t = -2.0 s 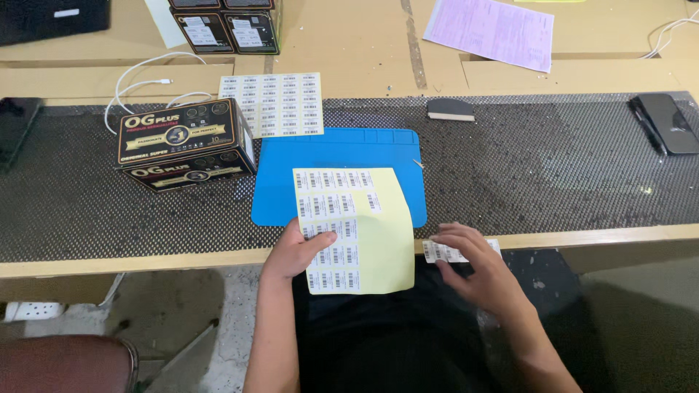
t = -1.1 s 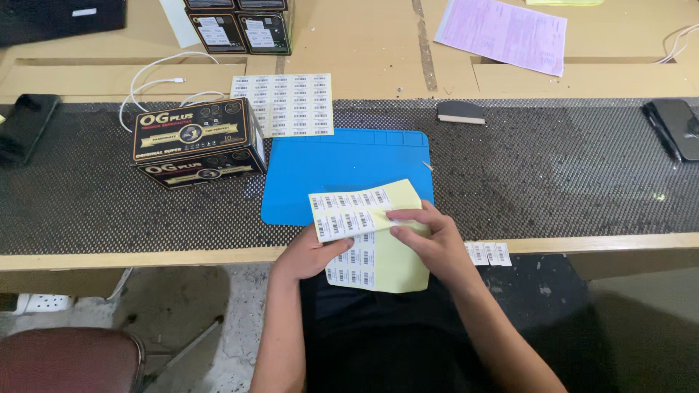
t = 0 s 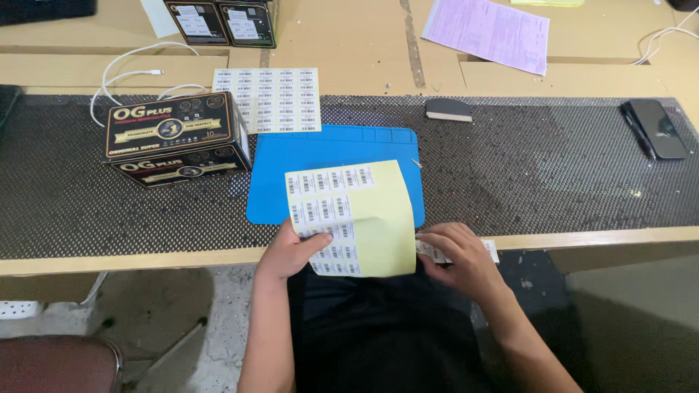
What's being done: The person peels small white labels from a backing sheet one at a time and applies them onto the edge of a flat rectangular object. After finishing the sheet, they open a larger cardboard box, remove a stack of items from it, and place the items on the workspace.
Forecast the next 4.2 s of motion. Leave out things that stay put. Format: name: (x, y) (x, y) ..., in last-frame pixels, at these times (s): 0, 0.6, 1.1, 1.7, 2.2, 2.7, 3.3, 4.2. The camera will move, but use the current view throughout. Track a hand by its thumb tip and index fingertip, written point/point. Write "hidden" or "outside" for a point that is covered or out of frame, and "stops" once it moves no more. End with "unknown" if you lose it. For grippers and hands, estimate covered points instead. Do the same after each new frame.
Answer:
yellow backing sheet with barcode labels: (353, 221) (353, 225) (353, 226) (353, 222) (365, 232) (356, 252) stops
small white barcode label: (352, 177) (351, 181) (352, 181) (351, 179) (374, 195) (365, 212) hidden hidden
small white barcode label: (366, 175) (365, 180) (365, 180) (364, 178) (387, 193) hidden hidden hidden
left hand: (330, 236)/(335, 206) (329, 239)/(336, 212) (329, 238)/(336, 213) (329, 238)/(335, 209) (345, 261)/(358, 223) (334, 254)/(350, 232) (330, 250)/(347, 231) (337, 253)/(352, 233)
right hand: (419, 256)/(418, 237) (416, 259)/(414, 245) (414, 262)/(412, 247) (419, 268)/(415, 247) (388, 224)/(394, 180) (365, 231)/(367, 210) (364, 242)/(360, 229) (365, 236)/(363, 225)

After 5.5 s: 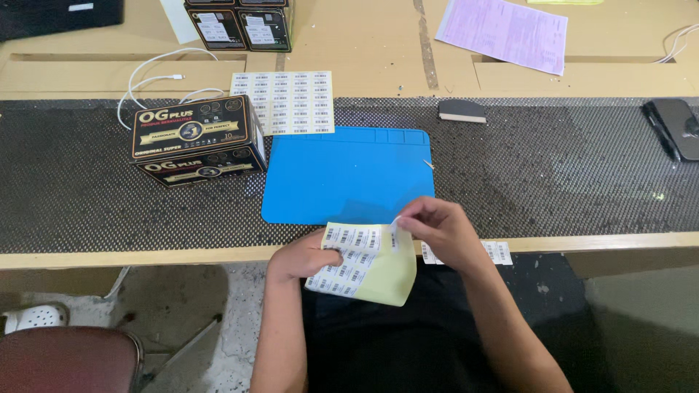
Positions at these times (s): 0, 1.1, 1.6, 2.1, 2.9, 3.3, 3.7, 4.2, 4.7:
yellow backing sheet with barcode labels: (365, 263) (356, 261) (355, 260) (354, 259) (357, 260) (355, 263) (359, 266) (359, 258) (320, 242)
small white barcode label: (394, 237) (423, 252) (422, 253) stops
small white barcode label: hidden (380, 222) (379, 220) (379, 219) (382, 221) (378, 220) (380, 227) (413, 209) (405, 244)
left hand: (343, 263)/(370, 242) (323, 252)/(338, 221) (323, 252)/(339, 223) (326, 250)/(342, 220) (328, 253)/(341, 223) (330, 257)/(346, 234) (334, 255)/(348, 232) (335, 251)/(351, 225) (292, 234)/(295, 202)
right hand: (397, 225)/(398, 220) (422, 259)/(417, 240) (419, 260)/(416, 241) (414, 264)/(411, 251) (423, 251)/(419, 228) (373, 241)/(372, 222) (384, 236)/(377, 227) (422, 214)/(426, 214) (408, 253)/(399, 232)

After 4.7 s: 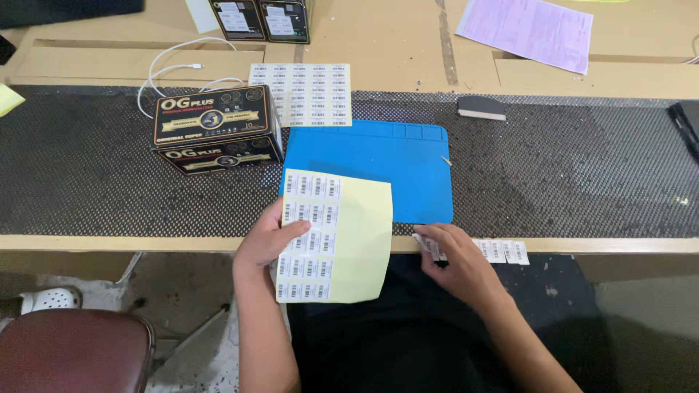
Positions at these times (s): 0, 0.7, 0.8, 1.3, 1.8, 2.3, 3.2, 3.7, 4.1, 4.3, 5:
yellow backing sheet with barcode labels: (335, 237) (336, 234) (336, 233) (336, 233) (336, 233) (336, 232) (338, 227) (420, 212) (524, 153) (559, 151) (531, 156)
left hand: (308, 227)/(312, 196) (305, 225)/(310, 200) (306, 225)/(310, 199) (305, 225)/(310, 201) (303, 223)/(310, 200) (304, 223)/(309, 199) (301, 222)/(306, 196) (374, 211)/(377, 181) (364, 205)/(373, 185) (347, 210)/(358, 193) (281, 206)/(288, 192)
right hand: (424, 251)/(416, 229) (424, 258)/(417, 235) (423, 257)/(418, 235) (421, 259)/(415, 241) (418, 268)/(419, 239) (423, 262)/(418, 243) (443, 257)/(449, 223) (443, 245)/(440, 231) (533, 180)/(536, 170) (567, 171)/(589, 155) (492, 187)/(496, 161)

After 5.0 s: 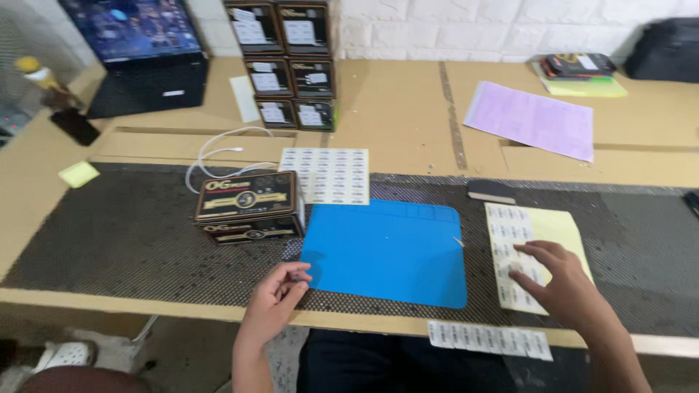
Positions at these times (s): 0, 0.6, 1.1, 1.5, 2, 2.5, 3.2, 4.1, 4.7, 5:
black OG Plus cardboard box: (251, 206) (256, 208) (323, 217) (435, 250) (443, 261) (511, 276) (535, 277) (457, 259) (401, 259) (396, 258)
blue silicone mat: (383, 251) (383, 251) (383, 251) (383, 251) (387, 251) (393, 258) (390, 263) stops
left hand: (304, 282)/(312, 268) (244, 239)/(203, 224) (301, 268)/(253, 232) (392, 291)/(373, 242) (329, 271)/(312, 257) (322, 280)/(323, 261) (464, 321)/(458, 282) (385, 282)/(352, 237) (385, 293)/(378, 280) (409, 316)/(404, 281)
right hand: (512, 276)/(514, 249) (292, 243)/(311, 174) (355, 252)/(366, 179) (460, 291)/(490, 227) (460, 304)/(489, 250) (522, 327)/(574, 275) (556, 336)/(610, 280) (471, 310)/(514, 242) (428, 290)/(429, 220) (404, 283)/(385, 240)

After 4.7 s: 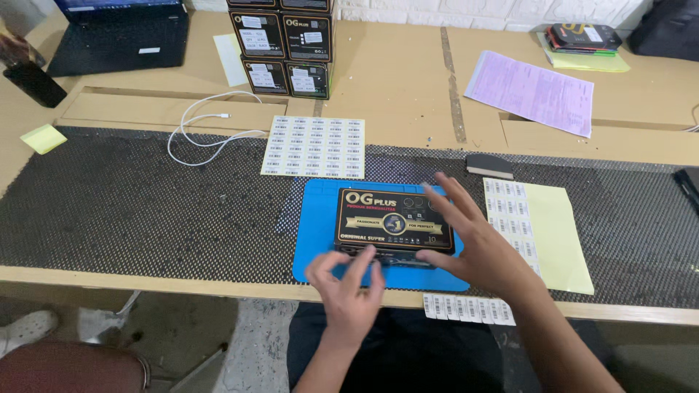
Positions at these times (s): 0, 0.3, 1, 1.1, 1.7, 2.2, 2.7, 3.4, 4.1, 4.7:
black OG Plus cardboard box: (394, 227) (388, 227) (395, 228) (399, 228) (392, 222) (394, 226) (396, 226) (392, 226) (391, 225) (396, 196)
stack of black OG Plus packs: hidden hidden (399, 224) (399, 224) (399, 224) (399, 224) (399, 224) (394, 222) (387, 222) (430, 187)
left hand: (377, 262)/(371, 249) (400, 283)/(396, 249) (401, 275)/(394, 242) (400, 247)/(394, 214) (379, 208)/(385, 182) (319, 222)/(322, 205) (382, 266)/(376, 231) (383, 276)/(380, 249) (382, 291)/(386, 261) (386, 254)/(312, 193)
right hand: (421, 258)/(423, 187) (397, 252)/(377, 208) (426, 203)/(397, 183) (430, 205)/(403, 182) (416, 261)/(416, 236) (464, 272)/(466, 242) (397, 242)/(392, 214) (388, 214)/(399, 212) (381, 255)/(381, 202) (390, 213)/(390, 171)

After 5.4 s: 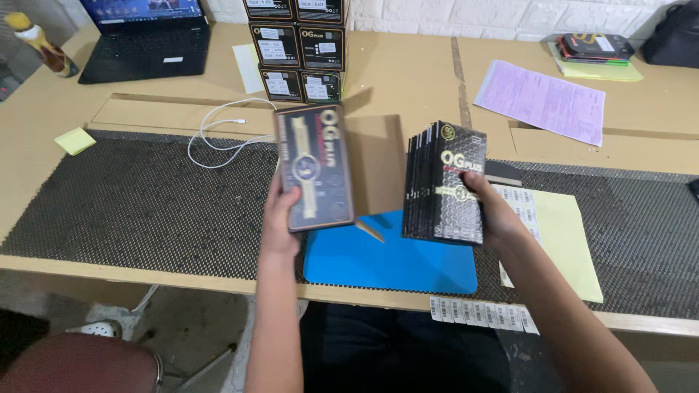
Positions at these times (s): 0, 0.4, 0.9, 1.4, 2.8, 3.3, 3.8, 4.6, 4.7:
black OG Plus cardboard box: (322, 169) (291, 171) (275, 196) (269, 194) hidden hidden (232, 194) (260, 196) (263, 195)
stack of black OG Plus packs: (448, 183) (388, 190) (331, 205) (328, 207) (322, 213) stops
black pen: outside outside outside outside outside (652, 204) (620, 209) (554, 224) (558, 223)
left hand: (304, 186)/(291, 155) (250, 192)/(261, 175) (243, 201)/(251, 186) (221, 207)/(248, 194) unknown
right hand: (467, 172)/(446, 184) (395, 172)/(383, 188) (328, 184)/(342, 189) (327, 190)/(342, 197) (627, 235)/(638, 224) (659, 225)/(691, 214) (618, 233)/(633, 224) (555, 252)/(557, 243) (562, 255)/(564, 243)

